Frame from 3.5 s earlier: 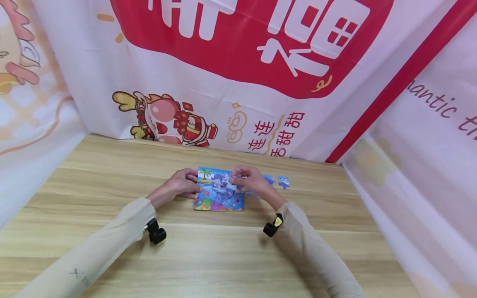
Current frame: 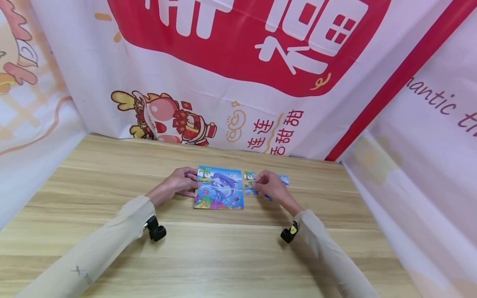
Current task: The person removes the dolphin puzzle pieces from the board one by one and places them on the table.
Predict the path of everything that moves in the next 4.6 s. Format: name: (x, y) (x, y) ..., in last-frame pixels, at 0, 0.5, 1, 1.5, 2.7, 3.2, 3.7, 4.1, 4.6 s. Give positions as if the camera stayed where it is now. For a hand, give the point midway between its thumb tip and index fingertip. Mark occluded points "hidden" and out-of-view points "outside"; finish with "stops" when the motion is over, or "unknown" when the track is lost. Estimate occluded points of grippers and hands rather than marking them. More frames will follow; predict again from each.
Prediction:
blue dolphin edge puzzle piece: (236, 187) (236, 187) (236, 186) (234, 185) (244, 184) (259, 183) (280, 188) (285, 194) (285, 194)
right hand: (251, 184) (231, 186) (230, 187) (231, 185) (246, 182) (262, 182) (281, 185) (287, 192) (286, 192)

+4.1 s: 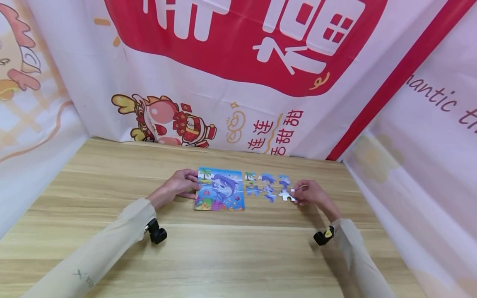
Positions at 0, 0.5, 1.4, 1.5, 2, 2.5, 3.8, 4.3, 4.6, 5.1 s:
green and orange coral corner puzzle piece: (203, 203) (203, 203) (203, 203) (203, 203) (203, 203) (203, 202) (205, 198) (213, 195) (229, 197) (252, 200)
right hand: (288, 192) (287, 192) (254, 191) (243, 193) (213, 191) (203, 198) (204, 192) (212, 187) (227, 186) (248, 191)

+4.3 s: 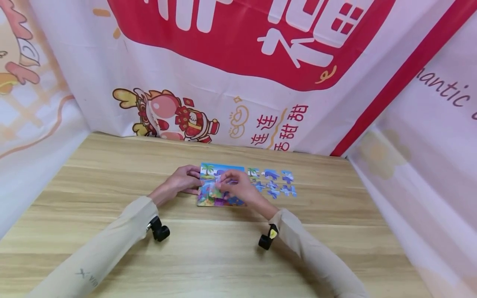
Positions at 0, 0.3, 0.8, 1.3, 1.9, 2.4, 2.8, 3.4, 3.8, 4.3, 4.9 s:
green and orange coral corner puzzle piece: (216, 192) (232, 194) (256, 197) (259, 203) stops
right hand: (215, 184) (230, 182) (252, 187) (256, 196) (255, 197) (248, 190) (235, 190) (216, 194) (215, 196) (215, 196) (219, 189)

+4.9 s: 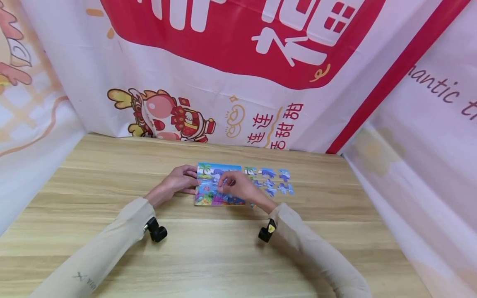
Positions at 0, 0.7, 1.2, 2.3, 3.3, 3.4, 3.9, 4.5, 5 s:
pink coral edge puzzle piece: (222, 196) (249, 197) (272, 200) (273, 202) stops
blue corner puzzle piece with red fish: (237, 200) (237, 200) (237, 200) (237, 200) (237, 200) (237, 200) (237, 199) (236, 197) (245, 189)
right hand: (216, 188) (243, 186) (265, 190) (272, 193) (249, 188) (244, 188) (233, 195) (232, 192) (245, 183)

